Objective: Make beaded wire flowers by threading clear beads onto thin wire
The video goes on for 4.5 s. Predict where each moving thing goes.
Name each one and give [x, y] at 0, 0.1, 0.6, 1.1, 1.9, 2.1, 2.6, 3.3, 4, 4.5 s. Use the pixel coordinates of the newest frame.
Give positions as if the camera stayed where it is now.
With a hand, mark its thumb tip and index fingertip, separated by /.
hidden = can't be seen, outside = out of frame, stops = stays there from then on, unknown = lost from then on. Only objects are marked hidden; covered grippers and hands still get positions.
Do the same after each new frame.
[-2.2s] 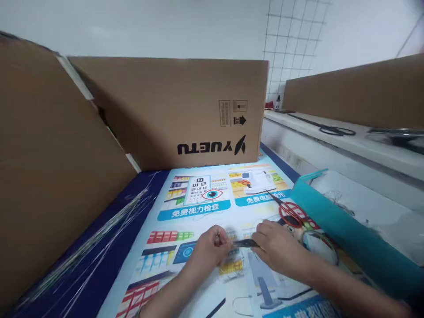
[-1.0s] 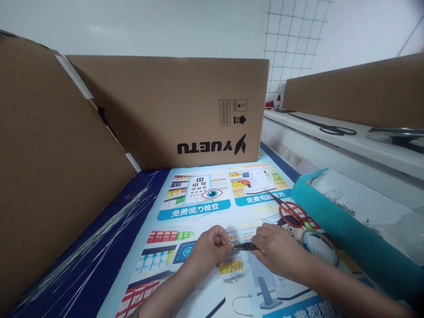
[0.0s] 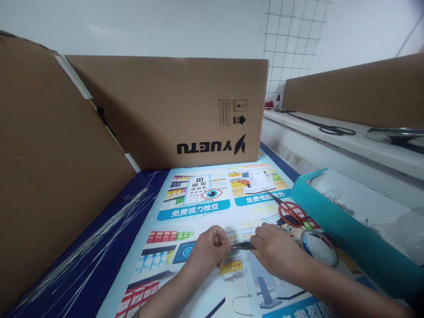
yellow-handled pliers: [250, 246] [251, 246] [251, 243] [251, 245] [257, 233] [257, 232] [257, 235] hidden hidden hidden
left hand: [235, 244]/[225, 243] [235, 244]/[225, 243] [236, 241]/[225, 241] [235, 242]/[225, 242] [230, 237]/[221, 237] [228, 236]/[220, 236] [227, 236]/[221, 237] [228, 238]/[225, 238] stops
right hand: [255, 250]/[256, 249] [256, 249]/[257, 249] [255, 247]/[256, 246] [255, 248]/[257, 248] [258, 238]/[259, 234] [258, 236]/[259, 235] [257, 239]/[256, 233] [239, 251]/[239, 253] [238, 252]/[238, 252] [245, 245]/[243, 250]

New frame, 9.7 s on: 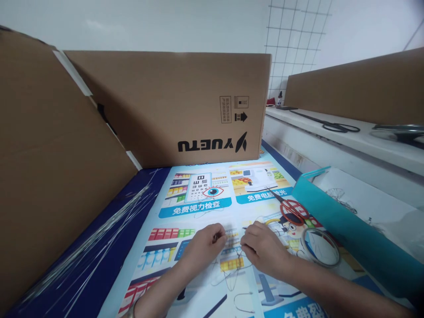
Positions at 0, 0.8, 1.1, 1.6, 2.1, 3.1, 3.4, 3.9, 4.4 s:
wire flower frame: [232, 250] [227, 254] [226, 252] [226, 254] [225, 251] [231, 258] stops
left hand: [225, 237]/[224, 243] [209, 253]/[215, 246] [213, 273]/[221, 242] [220, 280]/[222, 242] [211, 265]/[221, 239] [219, 278]/[230, 277] stops
right hand: [245, 244]/[245, 249] [244, 244]/[240, 246] [239, 252]/[231, 243] [237, 261]/[231, 245] [240, 253]/[232, 244] [253, 268]/[256, 273] [250, 274]/[253, 278] [249, 269]/[252, 270] [249, 264]/[254, 267]

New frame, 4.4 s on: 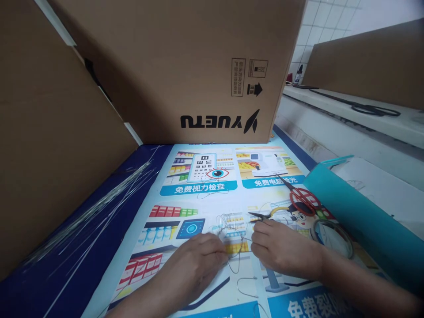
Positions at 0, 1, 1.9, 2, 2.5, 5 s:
short bent wire piece: [244, 286] [244, 286] [244, 286] [244, 286] [244, 286] [232, 275]
left hand: [225, 262]/[235, 263] [211, 247]/[216, 252] [207, 238]/[216, 228] [203, 233]/[210, 223] [187, 227]/[188, 219] [225, 264]/[225, 274]
right hand: [256, 251]/[260, 254] [254, 268]/[247, 265] [282, 211]/[283, 213] [284, 206]/[287, 210] [259, 295]/[262, 287] [234, 298]/[243, 298]

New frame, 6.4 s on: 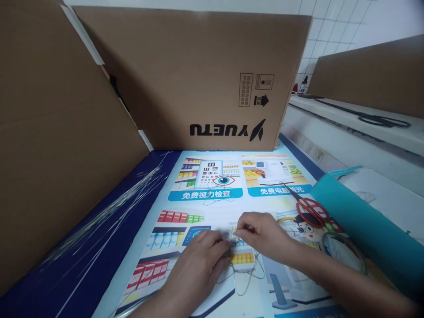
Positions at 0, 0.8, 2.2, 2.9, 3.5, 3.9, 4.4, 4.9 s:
left hand: [224, 255]/[234, 251] [225, 257]/[235, 254] [225, 259]/[234, 253] [224, 258]/[234, 255] [228, 259]/[240, 254] [228, 262]/[241, 257] stops
right hand: [239, 231]/[241, 235] [234, 233]/[235, 237] [247, 251]/[248, 251] [244, 237]/[242, 239] [241, 236]/[239, 237] [240, 231]/[239, 234] [245, 235]/[241, 236] [272, 234]/[266, 215]

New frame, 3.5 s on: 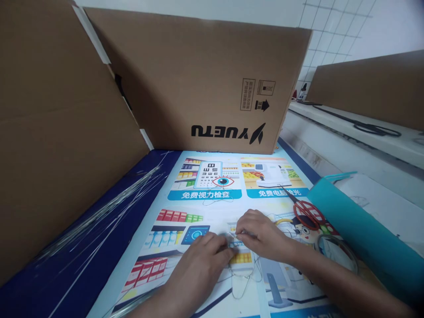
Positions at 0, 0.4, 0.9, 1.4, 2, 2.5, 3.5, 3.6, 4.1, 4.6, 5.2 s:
yellow-handled pliers: [279, 223] [279, 223] [279, 223] [279, 223] [275, 224] [285, 224] [254, 266] stops
wire flower frame: [239, 254] [240, 254] [240, 255] [240, 256] [239, 256] [239, 261] [236, 268] stops
left hand: [226, 258]/[239, 254] [226, 261]/[239, 257] [226, 261]/[238, 260] [224, 262]/[237, 257] [226, 265]/[236, 255] [227, 266]/[235, 257] [242, 236]/[242, 237] [242, 236]/[241, 238] [244, 235]/[243, 237] [242, 237]/[243, 239] [244, 239]/[246, 240]
right hand: [240, 235]/[238, 237] [239, 231]/[237, 234] [244, 235]/[240, 236] [270, 235]/[265, 216] [281, 229]/[276, 224] [282, 230]/[283, 226] [258, 275]/[260, 268] stops

